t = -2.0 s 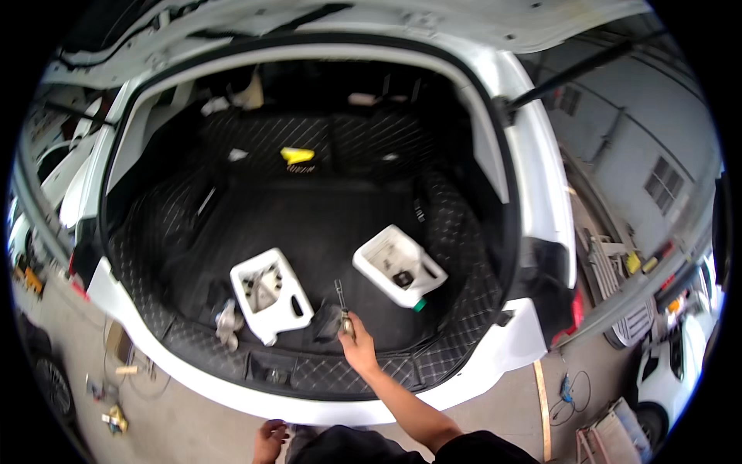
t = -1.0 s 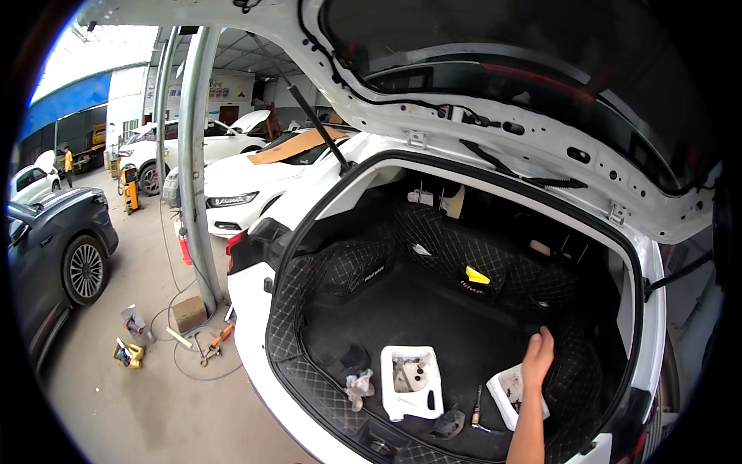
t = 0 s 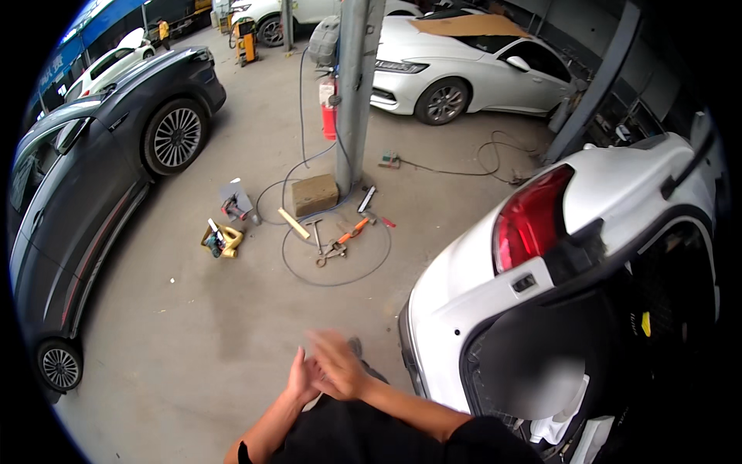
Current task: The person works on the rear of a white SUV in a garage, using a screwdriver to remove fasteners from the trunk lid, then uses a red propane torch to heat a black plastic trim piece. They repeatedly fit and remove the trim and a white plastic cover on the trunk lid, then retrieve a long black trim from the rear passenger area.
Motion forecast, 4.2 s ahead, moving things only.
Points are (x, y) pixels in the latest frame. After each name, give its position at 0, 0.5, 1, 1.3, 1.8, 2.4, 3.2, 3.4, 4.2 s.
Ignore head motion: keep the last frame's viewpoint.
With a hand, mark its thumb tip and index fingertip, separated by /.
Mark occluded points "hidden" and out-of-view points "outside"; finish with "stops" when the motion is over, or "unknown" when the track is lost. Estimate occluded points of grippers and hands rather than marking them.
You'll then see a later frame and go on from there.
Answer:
left hand: (304, 346)/(328, 347) (278, 264)/(276, 259) (256, 250)/(257, 254) (276, 221)/(278, 226) (263, 230)/(266, 234) (275, 244)/(283, 246) (267, 243)/(262, 240) (245, 255)/(237, 264) (305, 298)/(303, 295)
right hand: (314, 374)/(314, 339) (313, 236)/(290, 246) (331, 322)/(334, 331) (272, 352)/(272, 350) (273, 363)/(271, 364) (318, 304)/(316, 301) (324, 305)/(321, 321) (306, 340)/(300, 354) (338, 421)/(327, 423)

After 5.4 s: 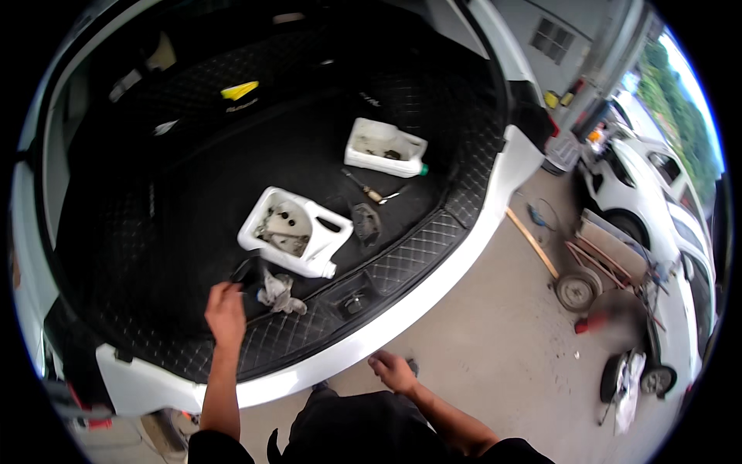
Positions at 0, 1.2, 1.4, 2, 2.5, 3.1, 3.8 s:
black plastic trim piece: (247, 276) (379, 395) (408, 408) (553, 398) (594, 347) (584, 329) (569, 334)
left hand: (239, 293)/(238, 287) (333, 457)/(384, 401) outside/(447, 413) (616, 418)/(620, 379) (633, 356)/(627, 335) (618, 335)/(620, 316) (593, 339)/(599, 327)
right hand: (372, 360)/(371, 361) (446, 422)/(428, 408) (478, 438)/(464, 426) (604, 403)/(599, 393) (618, 383)/(612, 381) (611, 344)/(609, 344) (617, 320)/(619, 319)

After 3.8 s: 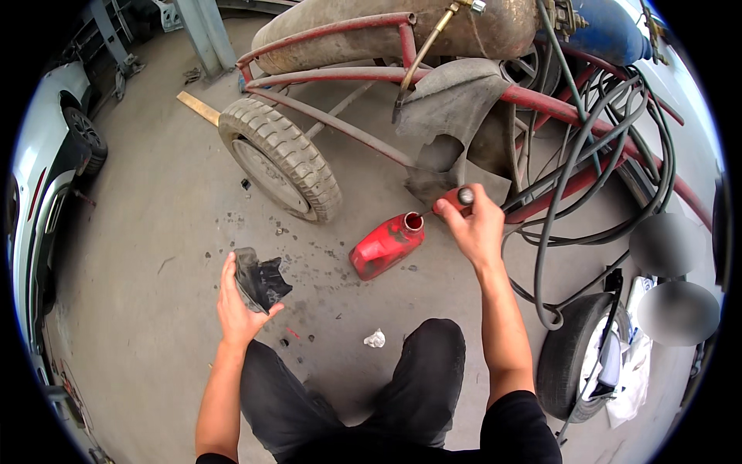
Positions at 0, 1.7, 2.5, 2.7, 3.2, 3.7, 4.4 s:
black plastic trim piece: (261, 282) (265, 287) (275, 298) (275, 300) (276, 301) (280, 307) (283, 307)
long red-handled screwdriver: (450, 204) (460, 295) (409, 352) (408, 349) (411, 341) (409, 332) (416, 323)
left hand: (284, 306)/(231, 261) (287, 316)/(236, 278) (295, 323)/(249, 282) (295, 323)/(249, 282) (298, 324)/(250, 282) (304, 331)/(256, 287) (306, 333)/(256, 289)
right hand: (442, 203)/(460, 197) (530, 306)/(532, 284) (493, 379)/(500, 323) (492, 380)/(502, 322) (494, 380)/(503, 320) (485, 367)/(496, 311) (489, 365)/(501, 309)

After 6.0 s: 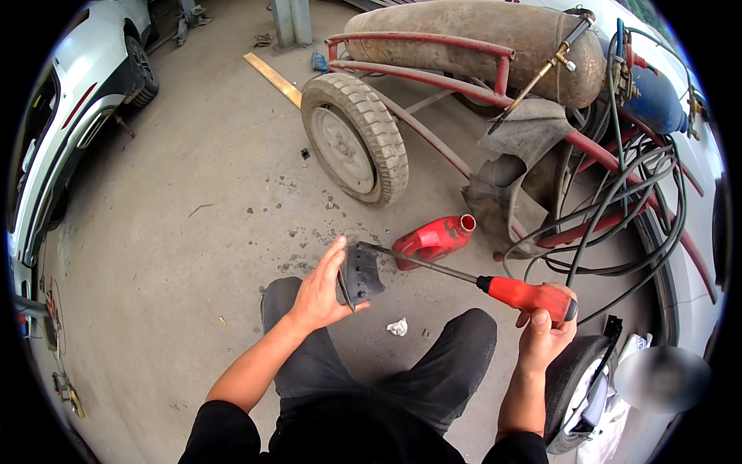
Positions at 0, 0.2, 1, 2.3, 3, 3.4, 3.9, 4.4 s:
black plastic trim piece: (361, 274) (361, 274) (279, 229) hidden hidden hidden hidden hidden
long red-handled screwdriver: (483, 283) (485, 285) (522, 231) hidden hidden hidden hidden hidden
left hand: (366, 305)/(343, 249) (366, 304)/(343, 249) (290, 251)/(256, 212) unknown
right hand: (542, 315)/(547, 285) (543, 318)/(548, 287) (539, 230)/(550, 233) unknown

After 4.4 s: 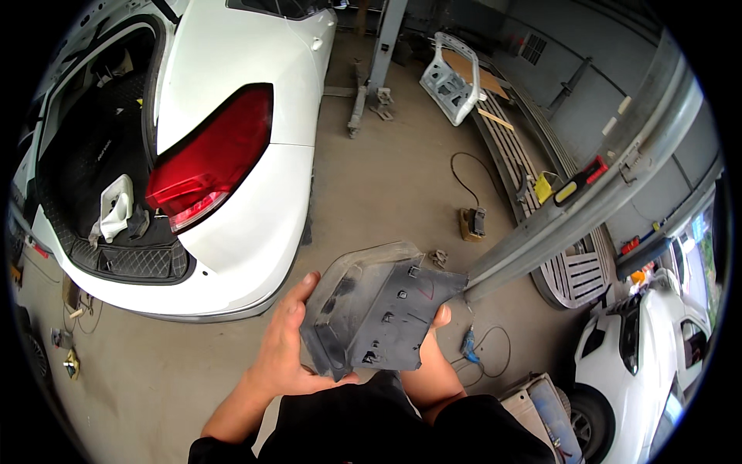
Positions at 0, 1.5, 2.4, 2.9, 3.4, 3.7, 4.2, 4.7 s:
black plastic trim piece: (376, 311) (436, 198) (170, 371) (67, 388) hidden hidden hidden hidden
left hand: (358, 378)/(302, 294) (452, 255)/(409, 220) (197, 402)/(148, 388) (65, 403)/(62, 393) unknown
right hand: (451, 313)/(378, 264) (484, 174)/(400, 161) (170, 330)/(156, 342) (69, 367)/(70, 373) unknown

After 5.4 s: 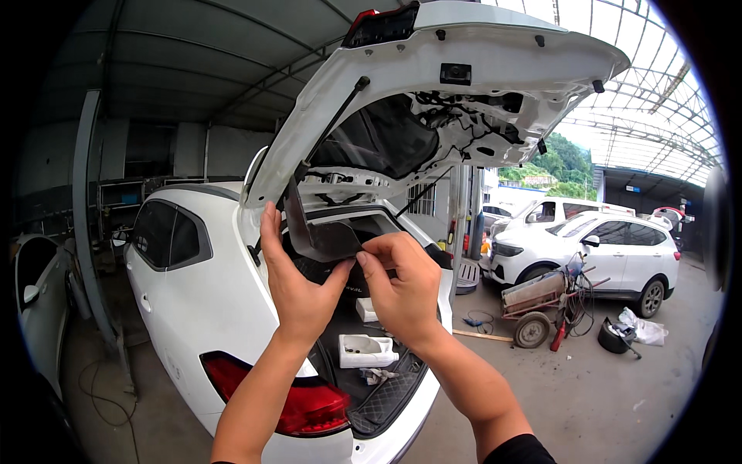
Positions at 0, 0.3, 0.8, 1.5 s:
black plastic trim piece: (318, 234) (329, 239) (355, 221) (366, 48)
left hand: (348, 261)/(268, 211) (363, 256)/(283, 215) (382, 236)/(319, 175) (357, 81)/(361, 13)
right hand: (364, 256)/(372, 250) (370, 253)/(375, 247) (391, 237)/(398, 229) (628, 42)/(618, 35)

